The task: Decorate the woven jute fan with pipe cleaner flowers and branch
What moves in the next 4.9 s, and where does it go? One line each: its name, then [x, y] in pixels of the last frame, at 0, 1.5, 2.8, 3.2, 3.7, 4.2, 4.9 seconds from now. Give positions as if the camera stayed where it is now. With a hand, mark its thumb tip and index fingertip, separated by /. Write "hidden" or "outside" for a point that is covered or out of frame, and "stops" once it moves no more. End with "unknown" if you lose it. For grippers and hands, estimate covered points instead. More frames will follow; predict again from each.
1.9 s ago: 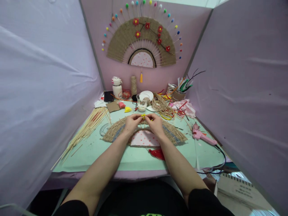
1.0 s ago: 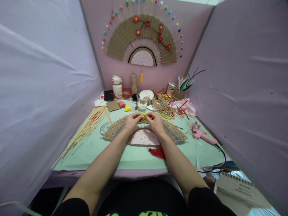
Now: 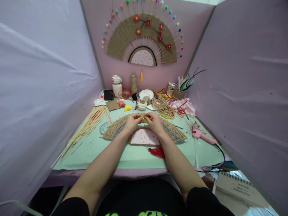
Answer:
right hand: [145, 116]/[143, 116] [146, 119]/[145, 120] [148, 119]/[148, 122] [147, 114]/[147, 117] [145, 115]/[144, 114] stops

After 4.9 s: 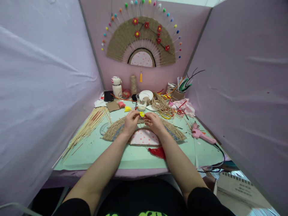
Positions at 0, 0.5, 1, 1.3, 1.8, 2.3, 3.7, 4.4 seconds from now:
yellow pipe cleaner flower: [142, 114] [143, 114] [143, 115] [144, 115] [143, 117] [137, 113] [132, 110] [136, 116]
pink hot glue gun: [201, 134] [201, 134] [201, 134] [201, 134] [201, 134] [201, 134] [223, 122] [158, 128]
left hand: [139, 116]/[142, 114] [140, 115]/[143, 111] [142, 114]/[142, 113] [142, 115]/[143, 115] [142, 115]/[142, 115] [136, 113]/[135, 113] [132, 110]/[131, 111] [137, 115]/[139, 115]
right hand: [145, 114]/[145, 115] [144, 116]/[146, 115] [143, 116]/[144, 116] [143, 116]/[144, 115] [146, 115]/[143, 115] [156, 111]/[154, 109] [217, 127]/[212, 126] [154, 135]/[154, 131]

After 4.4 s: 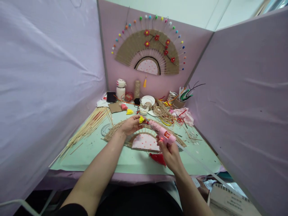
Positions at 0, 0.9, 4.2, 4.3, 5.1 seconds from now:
pink hot glue gun: [163, 133] [162, 133] [195, 139] stops
left hand: [143, 119]/[144, 119] [143, 120]/[146, 119] [135, 118]/[135, 116] [136, 119]/[136, 117] [136, 120]/[138, 119]
right hand: [160, 140]/[158, 136] [159, 139]/[160, 137] [197, 138]/[201, 135] [193, 133]/[194, 129] [141, 117]/[139, 118]

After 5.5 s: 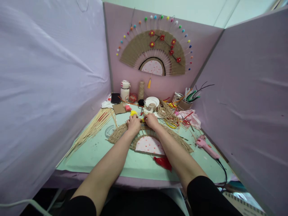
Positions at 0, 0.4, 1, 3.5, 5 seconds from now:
crinkled red pipe cleaner piece: hidden hidden hidden [178, 100] [172, 82]
left hand: [140, 122]/[142, 122] [140, 122]/[143, 122] [141, 113]/[141, 112] [188, 164]/[179, 160] [187, 165]/[179, 161]
right hand: [145, 119]/[144, 119] [145, 119]/[144, 119] [160, 108]/[158, 108] [177, 92]/[178, 93] [181, 71]/[180, 71]

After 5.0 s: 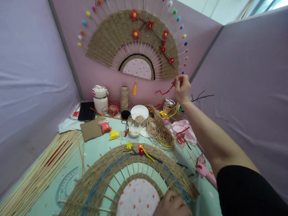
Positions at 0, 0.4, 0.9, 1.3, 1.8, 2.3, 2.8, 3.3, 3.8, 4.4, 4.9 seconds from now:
long red pipe cleaner: hidden hidden hidden hidden hidden hidden [173, 123] [221, 127] [113, 198] outside outside
crinkled red pipe cleaner piece: [166, 92] [169, 98] hidden hidden hidden hidden hidden hidden hidden hidden hidden
left hand: outside/[183, 212] outside/[185, 213] outside outside outside outside outside [185, 192]/[186, 185] [117, 154]/[119, 155] [137, 172]/[139, 170] [143, 188]/[142, 193]
right hand: [178, 78]/[175, 77] [168, 91]/[167, 92] [163, 113]/[165, 115] [169, 130]/[169, 130] [171, 118]/[170, 115] [163, 114]/[164, 116] [171, 103]/[173, 104] [213, 109]/[206, 106] outside [150, 164]/[141, 158] [149, 169]/[143, 168]

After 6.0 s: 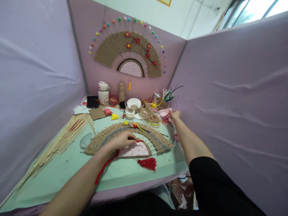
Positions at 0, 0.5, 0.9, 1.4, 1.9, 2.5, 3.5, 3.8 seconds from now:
long red pipe cleaner: [115, 155] [115, 158] [114, 161] stops
short red pipe cleaner: hidden [169, 101] [129, 128] [129, 126] [127, 129] stops
right hand: [169, 111]/[169, 113] [172, 99]/[171, 99] [131, 121]/[132, 118] [133, 123]/[130, 120] [130, 126]/[128, 126] [128, 126]/[128, 126] [129, 125]/[128, 125] [130, 125]/[130, 125]

